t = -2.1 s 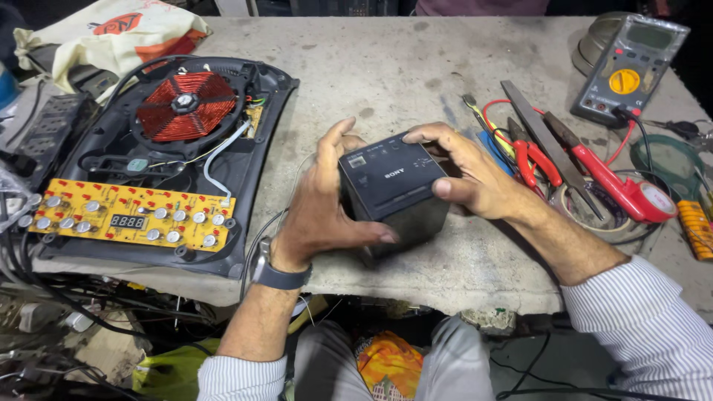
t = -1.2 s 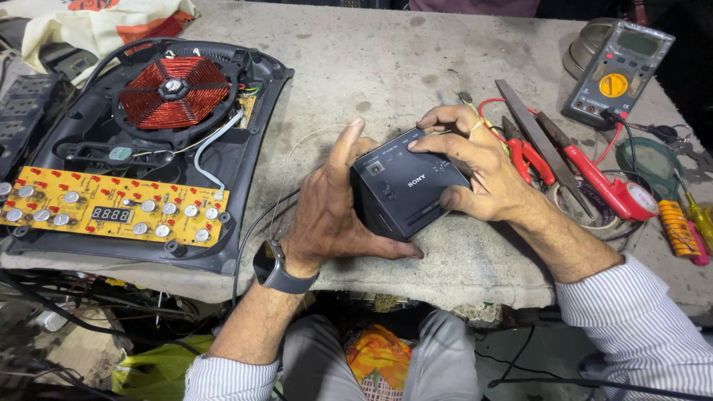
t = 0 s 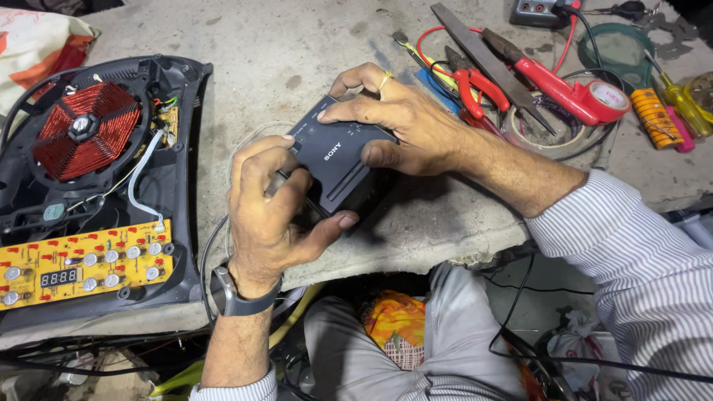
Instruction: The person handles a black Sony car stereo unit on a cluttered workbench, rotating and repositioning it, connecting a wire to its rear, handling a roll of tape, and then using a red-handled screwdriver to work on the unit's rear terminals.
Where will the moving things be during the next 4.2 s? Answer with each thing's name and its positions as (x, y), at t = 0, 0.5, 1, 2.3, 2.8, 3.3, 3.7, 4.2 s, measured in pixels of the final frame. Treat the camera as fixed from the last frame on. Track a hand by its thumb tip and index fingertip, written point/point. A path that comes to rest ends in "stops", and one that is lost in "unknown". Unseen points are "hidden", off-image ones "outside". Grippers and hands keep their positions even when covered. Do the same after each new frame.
black Sony cube clock radio: (338, 167) (338, 163) (340, 159) (348, 156) (320, 152) (291, 159) stops
left hand: (355, 220)/(308, 185) (355, 214)/(308, 179) (354, 210)/(310, 173) (364, 207)/(309, 162) (295, 172)/(219, 99) (215, 143)/(229, 90) (210, 141)/(231, 87) (209, 140)/(228, 89)
right hand: (367, 164)/(328, 117) (369, 160)/(329, 113) (368, 158)/(333, 92) unknown

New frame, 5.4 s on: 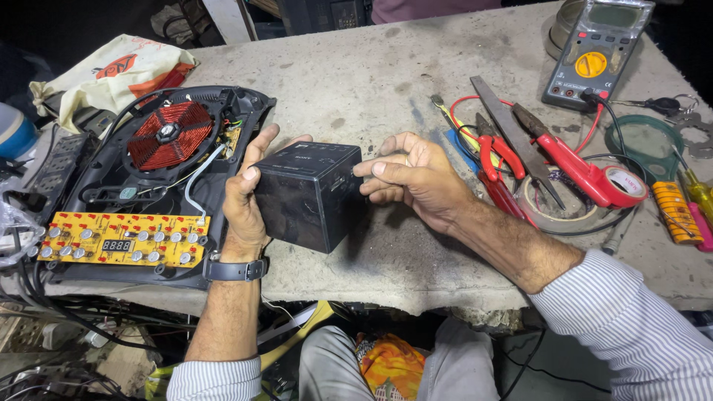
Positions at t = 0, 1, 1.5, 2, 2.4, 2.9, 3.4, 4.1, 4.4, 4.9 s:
black Sony cube clock radio: (311, 193) (318, 195) (323, 196) (323, 196) (324, 198) (322, 205) (321, 188) (337, 193) (350, 194) (343, 206)
left hand: (258, 168)/(279, 127) (266, 177)/(276, 127) (271, 179)/(277, 127) (273, 180)/(277, 126) (274, 189)/(275, 128) (278, 203)/(263, 134) (302, 211)/(232, 148) (326, 230)/(265, 155) (337, 237)/(293, 155) (356, 256)/(300, 163)
right hand: (379, 165)/(382, 151) (364, 192)/(357, 154) (369, 188)/(362, 151) (370, 192)/(362, 153) (375, 200)/(365, 157) (393, 179)/(381, 135) (398, 170)/(392, 125) (378, 247)/(362, 141) (389, 240)/(376, 139) (387, 255)/(365, 153)

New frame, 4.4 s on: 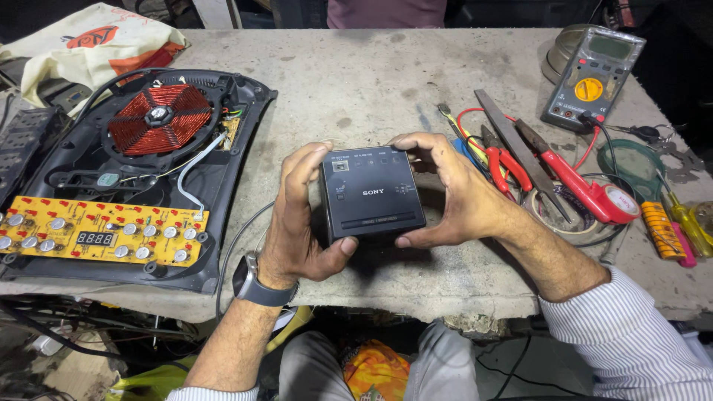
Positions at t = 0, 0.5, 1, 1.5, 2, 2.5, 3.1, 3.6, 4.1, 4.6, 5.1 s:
black Sony cube clock radio: (371, 196) (366, 208) (361, 199) (343, 188) (331, 196) (338, 191) (341, 191) (343, 189) (363, 201) (358, 181) (357, 183)
left hand: (357, 240)/(320, 152) (375, 261)/(330, 161) (367, 237)/(314, 150) (357, 224)/(290, 150) (317, 226)/(273, 132) (354, 233)/(281, 148) (365, 234)/(281, 148) (367, 238)/(284, 148) (373, 246)/(340, 167) (346, 157)/(343, 140) (342, 159)/(340, 144)
right hand: (403, 244)/(400, 142) (402, 259)/(394, 155) (409, 181)/(388, 146) (388, 221)/(381, 171) (385, 223)/(375, 184) (377, 228)/(375, 172) (390, 223)/(381, 186) (387, 226)/(388, 155) (392, 245)/(389, 156) (383, 157)/(376, 129) (387, 156)/(380, 134)

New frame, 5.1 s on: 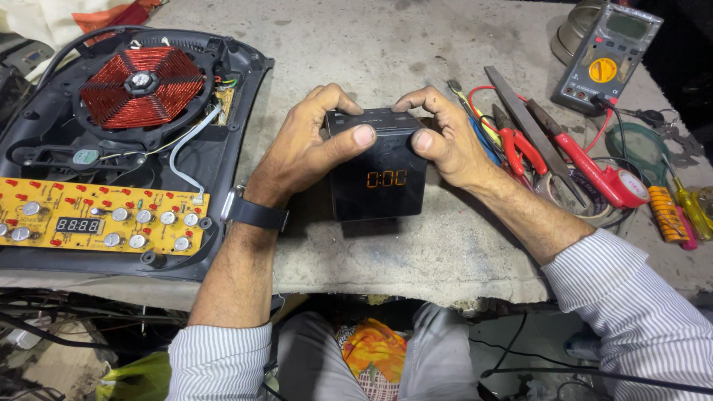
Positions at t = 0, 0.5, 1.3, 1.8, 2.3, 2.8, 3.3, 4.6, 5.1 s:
black Sony cube clock radio: (377, 165) (377, 164) (377, 164) (378, 168) (378, 170) (378, 170) (378, 170) (372, 180) (379, 178)
left hand: (368, 140)/(357, 122) (366, 140)/(359, 118) (364, 138)/(357, 113) (368, 150)/(370, 117) (370, 155)/(373, 118) unknown
right hand: (414, 137)/(398, 111) (419, 143)/(402, 112) (418, 141)/(397, 112) (416, 146)/(390, 113) (416, 150)/(391, 115) (420, 155)/(392, 112) (419, 154)/(390, 115) (402, 196)/(384, 131) (408, 204)/(391, 131)

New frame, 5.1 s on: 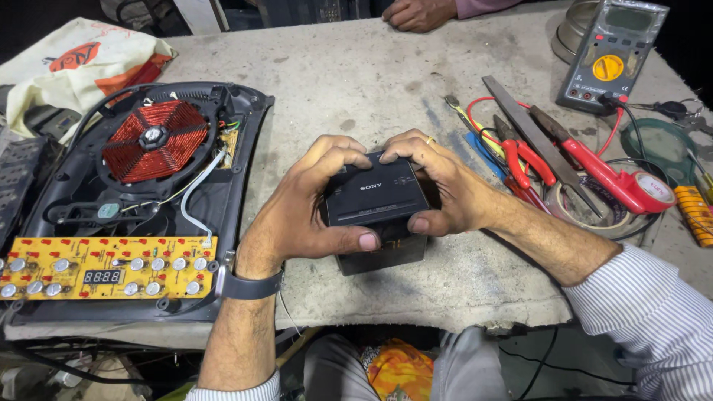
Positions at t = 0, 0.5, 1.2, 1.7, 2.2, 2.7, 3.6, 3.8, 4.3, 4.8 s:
black Sony cube clock radio: (377, 209) (380, 212) (380, 212) (382, 214) (384, 181) (432, 170) (458, 169) (459, 171) (465, 169) (466, 169)
left hand: (378, 249)/(369, 168) (382, 250)/(370, 170) (383, 248)/(367, 168) (383, 252)/(369, 171) (383, 218)/(338, 157) (525, 289)/(462, 203) (530, 267)/(535, 206) (531, 267)/(537, 208) (542, 270)/(545, 204) (544, 272)/(547, 206)
right hand: (409, 231)/(386, 159) (414, 228)/(389, 158) (418, 237)/(401, 157) (420, 236)/(403, 156) (434, 137)/(409, 120) (461, 102)/(434, 102) (462, 103)/(439, 95) stops

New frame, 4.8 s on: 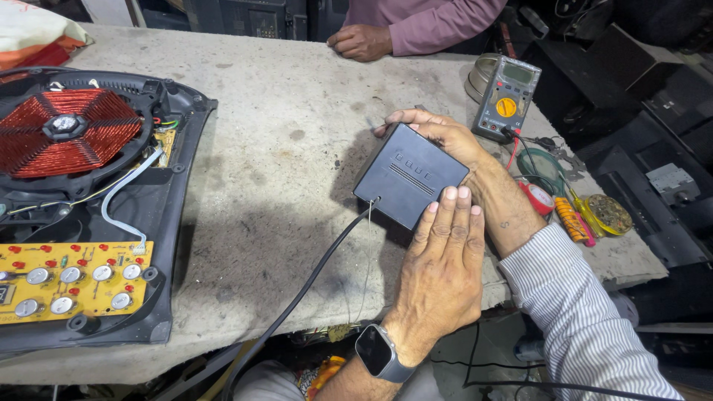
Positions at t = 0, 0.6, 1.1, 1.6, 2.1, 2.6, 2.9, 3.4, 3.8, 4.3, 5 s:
black Sony cube clock radio: (410, 178) (408, 179) (397, 174) (386, 171) (358, 204) (356, 208) (352, 205) (350, 203) (352, 186) stops
left hand: (473, 264)/(474, 209) (470, 263)/(472, 211) (455, 242)/(437, 194) (440, 212)/(361, 149) (330, 175)/(335, 142) (330, 189)/(333, 147) (335, 204)/(320, 153) (337, 248)/(305, 154) (325, 190)/(320, 142) (328, 189)/(322, 140) (330, 188)/(322, 143)
right hand: (404, 124)/(383, 116) (403, 126)/(383, 117) (398, 123)/(378, 114) (397, 126)/(390, 125) (387, 206)/(353, 150) (404, 254)/(359, 176) (398, 247)/(354, 173) (392, 236)/(352, 161) (388, 196)/(355, 134) (390, 191)/(361, 129) (389, 190)/(364, 131)

